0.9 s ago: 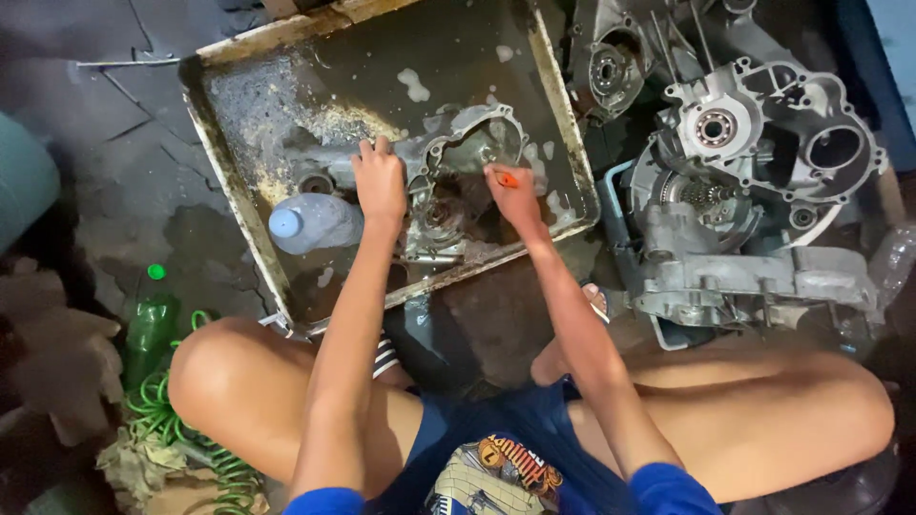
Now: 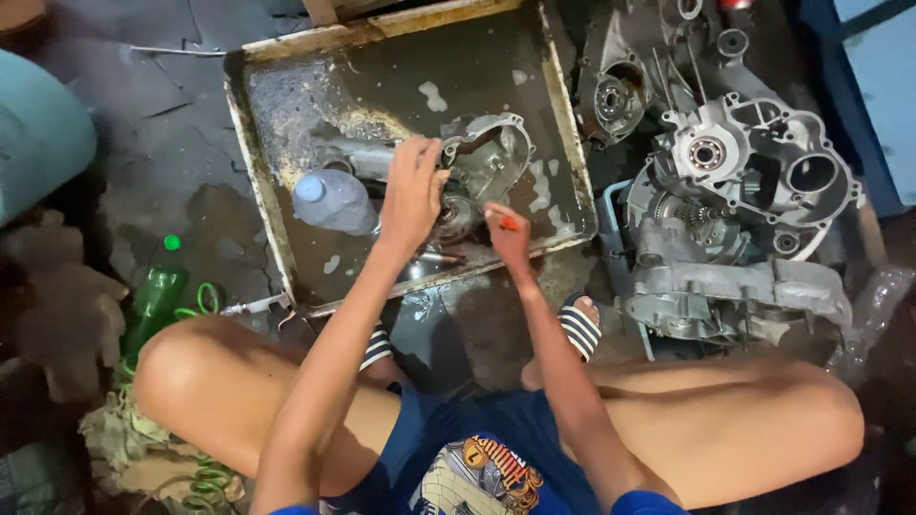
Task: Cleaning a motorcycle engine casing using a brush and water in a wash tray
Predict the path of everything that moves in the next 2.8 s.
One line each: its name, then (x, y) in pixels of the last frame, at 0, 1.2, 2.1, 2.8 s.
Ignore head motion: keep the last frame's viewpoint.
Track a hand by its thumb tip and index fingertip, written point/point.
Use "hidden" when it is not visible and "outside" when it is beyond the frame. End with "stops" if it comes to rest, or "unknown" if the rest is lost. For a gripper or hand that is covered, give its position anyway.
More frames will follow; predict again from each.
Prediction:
clear plastic water bottle with blue cap: (335, 202) (335, 202) (392, 218) (540, 249)
orange-handled brush: (505, 220) (460, 241) stops
left hand: (447, 169)/(440, 140) (358, 229)/(290, 224) (384, 235)/(362, 215) (426, 223)/(412, 215)
right hand: (488, 212)/(486, 206) (457, 261)/(473, 186) (387, 233)/(408, 203) (505, 228)/(525, 187)

